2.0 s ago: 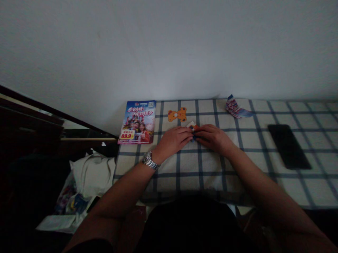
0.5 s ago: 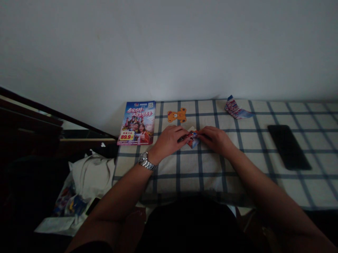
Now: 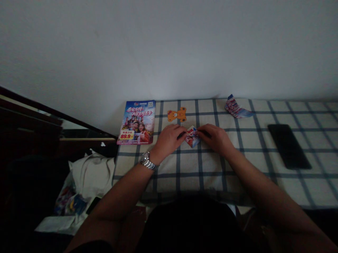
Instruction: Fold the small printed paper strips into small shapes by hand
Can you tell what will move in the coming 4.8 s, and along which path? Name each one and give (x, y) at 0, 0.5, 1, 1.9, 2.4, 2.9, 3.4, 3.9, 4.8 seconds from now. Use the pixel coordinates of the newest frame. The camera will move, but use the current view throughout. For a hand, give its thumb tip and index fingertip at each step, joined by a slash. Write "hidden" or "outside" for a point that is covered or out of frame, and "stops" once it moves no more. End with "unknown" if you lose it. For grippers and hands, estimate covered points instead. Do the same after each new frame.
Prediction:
left hand: (187, 135)/(187, 134) (187, 133)/(187, 132) (188, 132)/(187, 131) (189, 133)/(189, 131) (190, 133)/(191, 129) (193, 133)/(193, 130) (190, 129)/(190, 129) (189, 128)/(187, 131) (191, 130)/(187, 132)
right hand: (198, 133)/(196, 133) (197, 132)/(195, 131) (197, 131)/(193, 130) (195, 133)/(194, 126) (197, 134)/(199, 127) (198, 131)/(197, 133) stops

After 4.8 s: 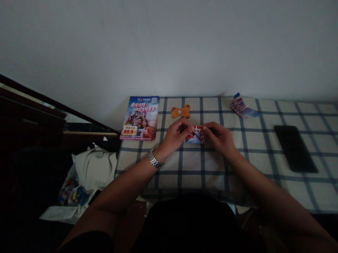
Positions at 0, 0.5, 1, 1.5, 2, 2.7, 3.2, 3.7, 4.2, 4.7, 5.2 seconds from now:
left hand: (195, 127)/(190, 130) (194, 126)/(192, 130) (194, 128)/(190, 132) (195, 131)/(193, 131) (196, 134)/(195, 132) (192, 128)/(191, 126) (192, 128)/(190, 126) (193, 129)/(191, 127) (194, 130)/(192, 127) (195, 131)/(194, 129) (196, 132)/(194, 131)

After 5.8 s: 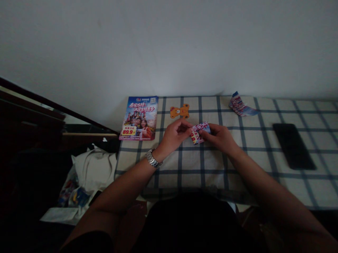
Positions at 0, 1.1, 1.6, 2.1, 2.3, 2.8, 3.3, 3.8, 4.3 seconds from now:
small colorful printed paper piece: (200, 133) (200, 130) (198, 127) (197, 127) (195, 128) (192, 127) (195, 130) stops
left hand: (194, 130)/(191, 128) (196, 131)/(193, 130) (196, 131)/(192, 131) (197, 134)/(195, 127) (198, 134)/(195, 130) (195, 131)/(193, 129) (198, 133)/(196, 131) (189, 124)/(190, 122) (188, 122)/(185, 126)

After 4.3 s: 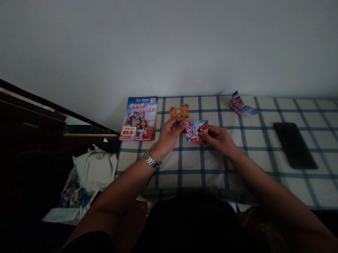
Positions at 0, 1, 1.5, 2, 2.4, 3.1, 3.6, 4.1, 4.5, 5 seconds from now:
small colorful printed paper piece: (196, 131) (192, 126) (192, 125) (193, 125) (194, 126) (194, 129) stops
left hand: (188, 122)/(185, 126) (183, 118)/(182, 122) (182, 118)/(182, 120) (184, 120)/(183, 120) (189, 124)/(186, 122) (188, 129)/(190, 126) (186, 132)/(191, 127) (191, 138)/(194, 132) (192, 138)/(194, 131) (192, 138)/(192, 135)
right hand: (199, 135)/(199, 136) (199, 134)/(198, 136) (201, 130)/(200, 133) (202, 129)/(203, 133) (202, 129)/(202, 126) (204, 129)/(203, 127) (203, 132)/(199, 129) (200, 137)/(197, 134) (199, 137)/(197, 135) (200, 137)/(197, 137)

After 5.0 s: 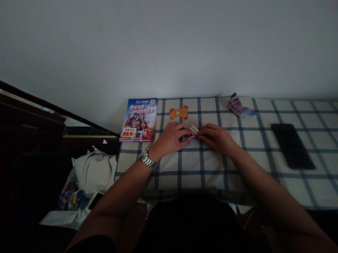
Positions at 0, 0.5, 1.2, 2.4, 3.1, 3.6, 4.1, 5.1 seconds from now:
left hand: (191, 139)/(192, 136) (190, 133)/(190, 131) (190, 131)/(189, 129) (191, 132)/(191, 129) (193, 131)/(193, 124) (194, 132)/(195, 127) (193, 130)/(192, 125) (191, 128)/(189, 127)
right hand: (199, 138)/(197, 138) (199, 132)/(197, 131) (197, 131)/(195, 130) (197, 135)/(196, 128) (198, 133)/(201, 123) (199, 132)/(198, 124) (201, 130)/(202, 130) (203, 128)/(204, 130)

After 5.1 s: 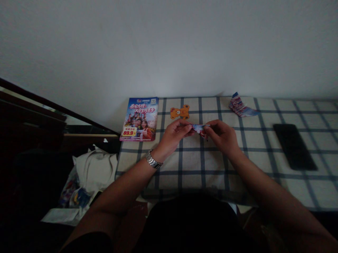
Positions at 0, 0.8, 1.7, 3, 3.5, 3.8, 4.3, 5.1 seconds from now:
small colorful printed paper piece: (198, 129) (198, 128) (198, 132) (197, 133) stops
left hand: (192, 128)/(189, 126) (192, 127)/(191, 125) (195, 132)/(195, 129) (196, 134)/(195, 129) (193, 129)/(192, 128) (193, 129)/(192, 128) (195, 132)/(198, 130) (194, 130)/(196, 127)
right hand: (204, 128)/(205, 129) (205, 127)/(206, 129) (203, 130)/(203, 130) (200, 133)/(200, 136) (200, 133)/(199, 130) (202, 130)/(200, 131) (201, 131)/(201, 133) (206, 128)/(204, 129)

